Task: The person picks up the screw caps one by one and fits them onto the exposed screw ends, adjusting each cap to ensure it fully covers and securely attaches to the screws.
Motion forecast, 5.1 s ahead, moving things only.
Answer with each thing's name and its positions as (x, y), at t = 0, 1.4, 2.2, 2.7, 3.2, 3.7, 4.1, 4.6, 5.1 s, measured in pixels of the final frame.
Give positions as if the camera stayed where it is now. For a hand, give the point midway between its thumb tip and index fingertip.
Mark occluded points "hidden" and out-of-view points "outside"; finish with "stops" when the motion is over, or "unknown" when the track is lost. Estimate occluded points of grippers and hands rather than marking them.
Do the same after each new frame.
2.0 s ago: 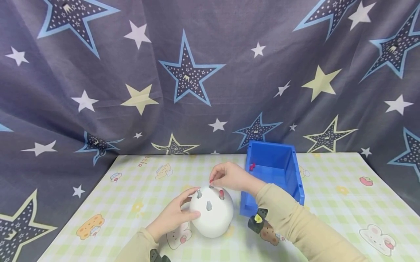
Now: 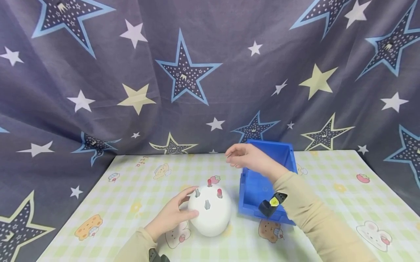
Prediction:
right hand: (220, 158) (246, 155) (245, 165) stops

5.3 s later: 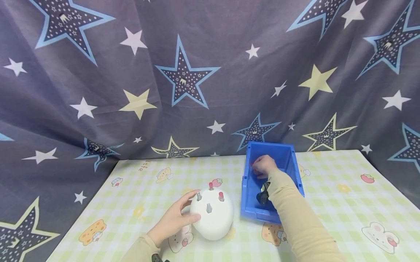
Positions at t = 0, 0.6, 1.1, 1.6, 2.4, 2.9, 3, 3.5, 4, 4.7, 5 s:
red screw cap: hidden hidden hidden (249, 149) (249, 163) (248, 169) (248, 171) (249, 174) (247, 175) (239, 174) (232, 177)
right hand: (247, 167) (249, 161) (246, 153) (242, 151) (242, 164) (239, 167) (241, 168) (240, 170) (238, 171) (232, 174) (225, 178)

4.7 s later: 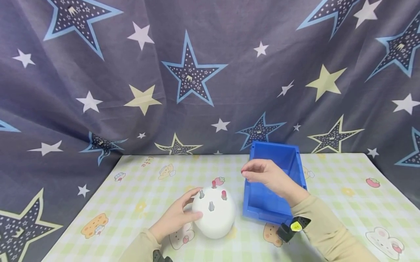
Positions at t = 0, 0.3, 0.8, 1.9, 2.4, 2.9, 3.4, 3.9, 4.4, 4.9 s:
red screw cap: (243, 173) (236, 176) (222, 184) (211, 199) (210, 200) (210, 202) stops
right hand: (236, 173) (229, 176) (215, 184) (205, 200) (204, 201) (204, 203) (204, 203) (204, 202) (204, 202) (205, 198)

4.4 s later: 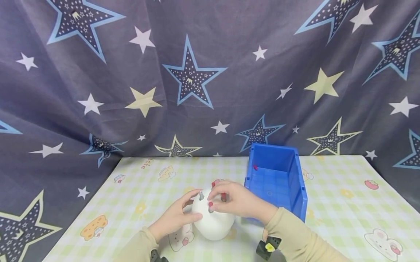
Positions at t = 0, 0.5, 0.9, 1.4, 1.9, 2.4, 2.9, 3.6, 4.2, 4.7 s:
right hand: (204, 203) (205, 199) (211, 189) (221, 177) (232, 163) (243, 152) (251, 152) (251, 159) (250, 167) (250, 168)

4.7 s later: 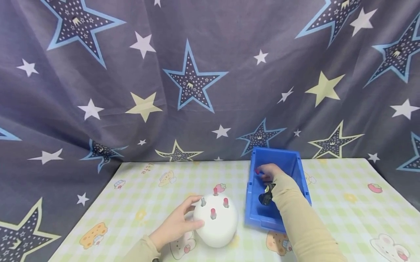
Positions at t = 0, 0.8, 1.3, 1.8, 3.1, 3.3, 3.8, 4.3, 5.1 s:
right hand: (251, 172) (250, 172) (253, 173) (253, 174) (252, 168) (252, 167) (253, 160) (254, 161) (255, 170)

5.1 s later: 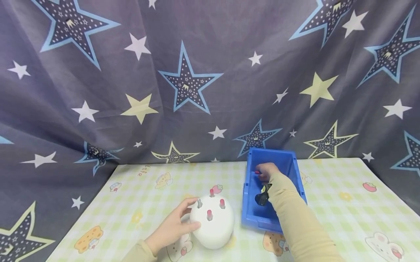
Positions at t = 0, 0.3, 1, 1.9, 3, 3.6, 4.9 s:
red screw cap: (257, 173) hidden hidden hidden hidden (252, 161) (236, 178)
right hand: (251, 171) (250, 173) (252, 176) (252, 175) (251, 160) (243, 156) (231, 180)

